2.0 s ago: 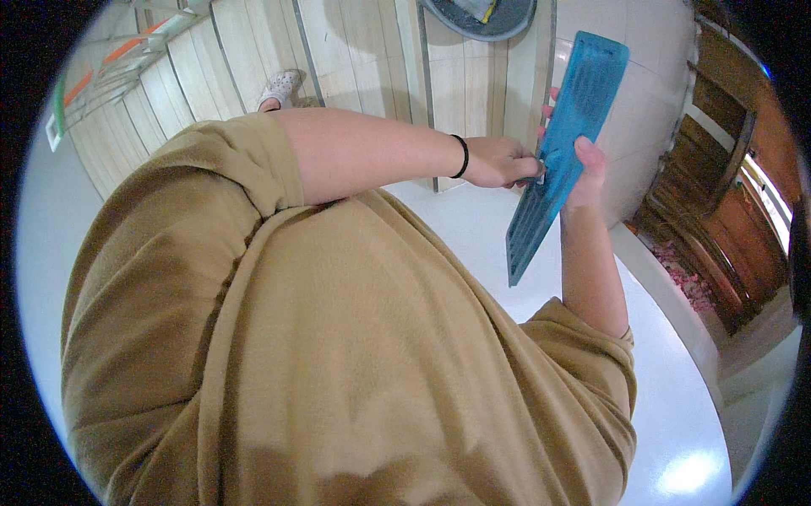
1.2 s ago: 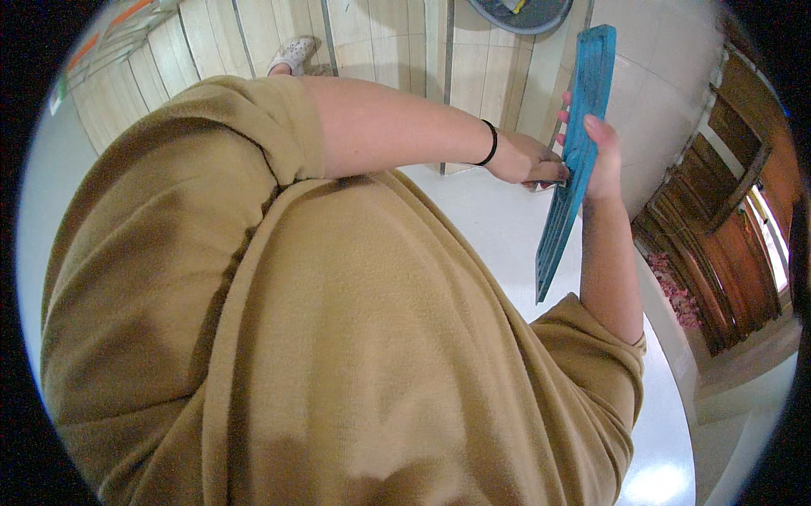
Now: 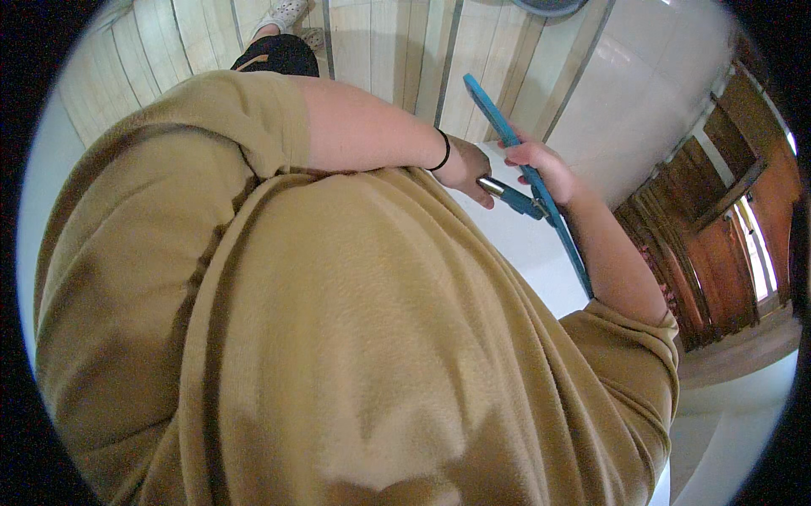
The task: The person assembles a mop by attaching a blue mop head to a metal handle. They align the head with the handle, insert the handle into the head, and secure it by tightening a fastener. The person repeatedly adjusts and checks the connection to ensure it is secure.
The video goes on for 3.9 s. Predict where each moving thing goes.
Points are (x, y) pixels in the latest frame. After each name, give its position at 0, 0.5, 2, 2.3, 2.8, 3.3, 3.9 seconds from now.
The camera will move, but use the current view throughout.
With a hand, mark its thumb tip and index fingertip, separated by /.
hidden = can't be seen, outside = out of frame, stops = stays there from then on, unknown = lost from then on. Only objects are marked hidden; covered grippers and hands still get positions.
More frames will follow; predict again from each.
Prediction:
blue flat mop head: (542, 192) (542, 191) (427, 200) (405, 221) (466, 267) (507, 237) (552, 110)
metal mop handle: (492, 186) (499, 175) (364, 10) (347, 20) (418, 185) (320, 161) (456, 82)
left hand: (492, 212)/(467, 190) (494, 196)/(475, 171) (377, 173)/(380, 136) (371, 213)/(365, 170) (432, 253)/(428, 220) (449, 225)/(447, 199) (418, 92)/(499, 75)
right hand: (507, 153)/(502, 124) (523, 152)/(532, 112) (438, 181)/(469, 136) (416, 200)/(449, 176) (500, 274)/(511, 246) (551, 268)/(572, 186) (676, 166)/(665, 39)

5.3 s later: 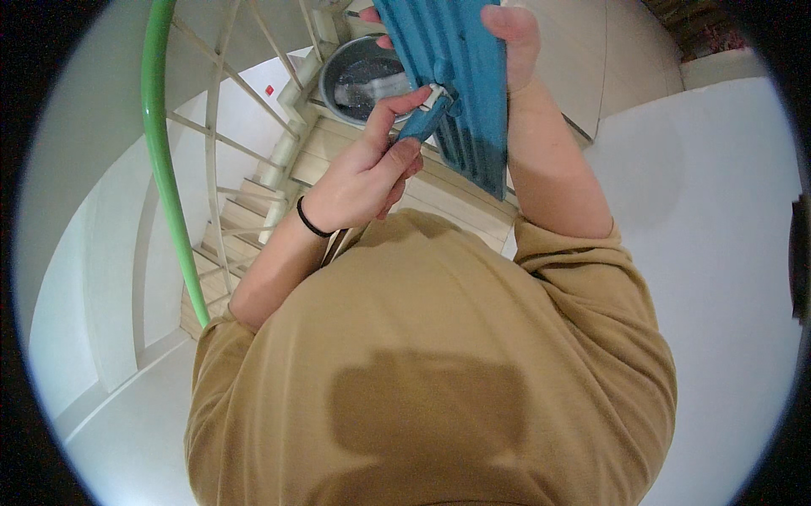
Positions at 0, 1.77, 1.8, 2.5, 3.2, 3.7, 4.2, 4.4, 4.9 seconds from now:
blue flat mop head: (456, 76) (476, 114) (475, 114) (473, 110) (467, 106) (473, 108) (470, 101) (451, 92) (428, 52)
metal mop handle: (337, 245) (356, 255) (356, 256) (357, 248) (357, 246) (357, 248) (360, 247) (371, 233) (372, 235)
left hand: (413, 144)/(423, 100) (431, 156)/(440, 124) (432, 156)/(440, 123) (434, 154)/(444, 121) (433, 157)/(442, 126) (439, 158)/(448, 122) (444, 154)/(446, 131) (441, 147)/(450, 136) (440, 143)/(441, 119)
right hand: (486, 11)/outside (397, 26)/(379, 43) (396, 26)/(376, 45) (394, 26)/(376, 48) (384, 43)/(377, 61) (416, 27)/(394, 52) (416, 32)/(381, 39) (434, 33)/(368, 24) (455, 48)/(444, 26)

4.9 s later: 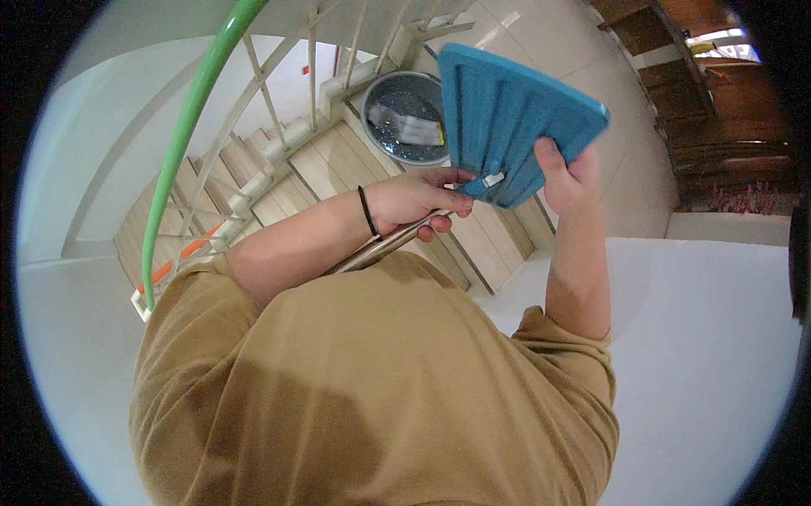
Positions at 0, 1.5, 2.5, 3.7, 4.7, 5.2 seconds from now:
blue flat mop head: (507, 133) (515, 120) (515, 134) (461, 148) (453, 114) (455, 116)
metal mop handle: (374, 250) (346, 238) (345, 241) (349, 250) stops
left hand: (472, 204)/(475, 184) (456, 166)/(459, 136) (454, 167)/(458, 138) (453, 106)/(464, 139) (468, 122)/(454, 98) (437, 103)/(453, 117)
right hand: (530, 143)/(528, 121) (612, 157)/(625, 140) (563, 205)/(573, 196) (468, 236)/(480, 235) (420, 202)/(461, 135) (436, 204)/(489, 118)

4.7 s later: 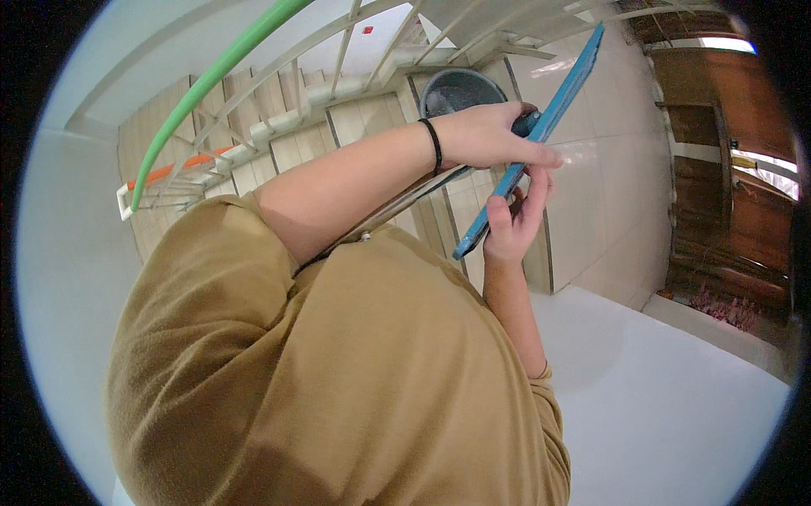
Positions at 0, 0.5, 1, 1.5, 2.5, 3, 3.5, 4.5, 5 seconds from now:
blue flat mop head: (539, 137) (547, 142) (553, 157) (552, 153) (566, 153) (569, 163) (566, 158) (582, 161) (591, 176)
metal mop handle: (387, 213) (385, 215) (376, 219) (373, 217) (395, 213) (405, 219) (402, 215) (406, 216) (410, 211)
left hand: (553, 151)/(537, 122) (528, 121)/(534, 138) (534, 126)/(539, 133) (538, 127)/(550, 117) (552, 128)/(565, 125) (564, 134)/(576, 128) (557, 133)/(567, 125) (569, 133)/(579, 127) (578, 132)/(580, 134)
right hand: (482, 200)/(535, 157) (511, 209)/(565, 154) (568, 221)/(585, 162) (554, 222)/(582, 159) (549, 220)/(589, 164) (557, 221)/(593, 167) (561, 218)/(587, 160) (578, 198)/(592, 161) (587, 204)/(568, 156)

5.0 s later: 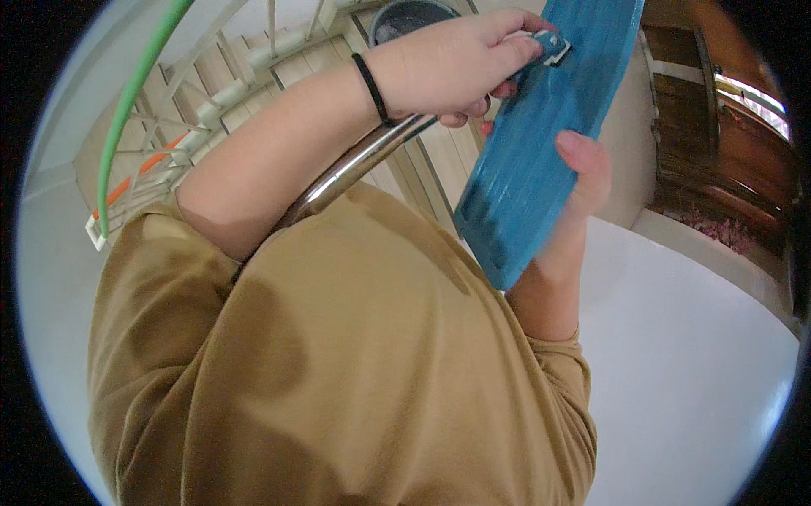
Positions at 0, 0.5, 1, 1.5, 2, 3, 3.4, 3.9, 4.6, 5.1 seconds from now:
blue flat mop head: (558, 101) (544, 103) (552, 103) (557, 98) (562, 104) (559, 97) (563, 92) (571, 95) (589, 105) (567, 104)
metal mop handle: (345, 172) (346, 173) (362, 170) (370, 170) (377, 167) (370, 167) (368, 157) (368, 159) (377, 162) (377, 166)
left hand: (536, 50)/(540, 53) (545, 44)/(548, 45) (567, 41)/(568, 41) (556, 41)/(557, 34) (558, 52)/(553, 42) (546, 52)/(542, 46) (560, 27)/(547, 34) (563, 29)/(540, 38) (567, 56)/(545, 48) (565, 58)/(545, 51)
right hand: (555, 137)/(527, 79) (539, 124)/(512, 75) (551, 110)/(517, 71) (564, 94)/(538, 89) (594, 87)/(569, 62) (622, 78)/(539, 50) (604, 59)/(544, 45) (625, 67)/(546, 45) (640, 77)/(555, 54) (605, 81)/(543, 59)

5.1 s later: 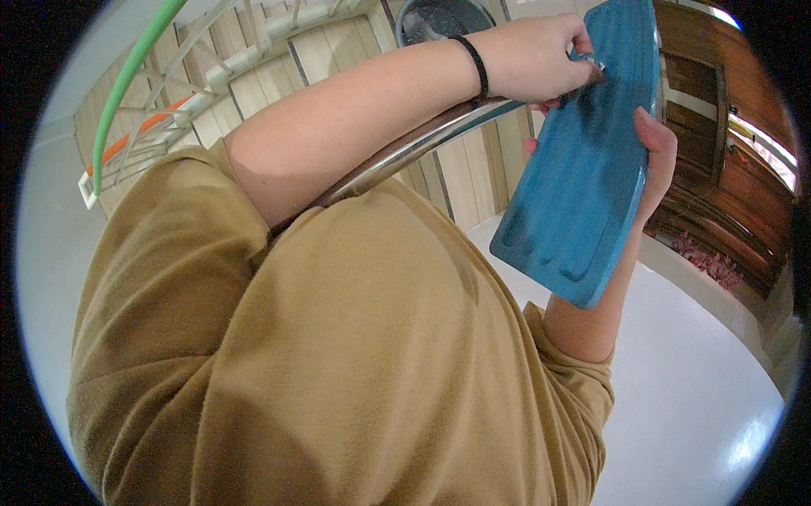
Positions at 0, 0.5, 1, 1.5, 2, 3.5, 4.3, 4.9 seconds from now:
blue flat mop head: (598, 126) (589, 125) (589, 123) (596, 128) (601, 132) (591, 127) (587, 190) (557, 147)
metal mop handle: (395, 154) (397, 165) (398, 165) (402, 163) (408, 163) (389, 156) (423, 196) (512, 189)
left hand: (601, 80)/(581, 69) (607, 71)/(587, 70) (606, 77)/(591, 76) (615, 91)/(594, 75) (621, 92)/(599, 75) (562, 97)/(558, 74) (538, 157)/(549, 130) (543, 144)/(582, 110)
right hand: (639, 113)/(582, 78) (626, 118)/(580, 83) (614, 135)/(575, 91) (617, 145)/(581, 98) (627, 152)/(587, 92) (604, 163)/(558, 118) (602, 222)/(574, 161) (488, 199)/(559, 179)

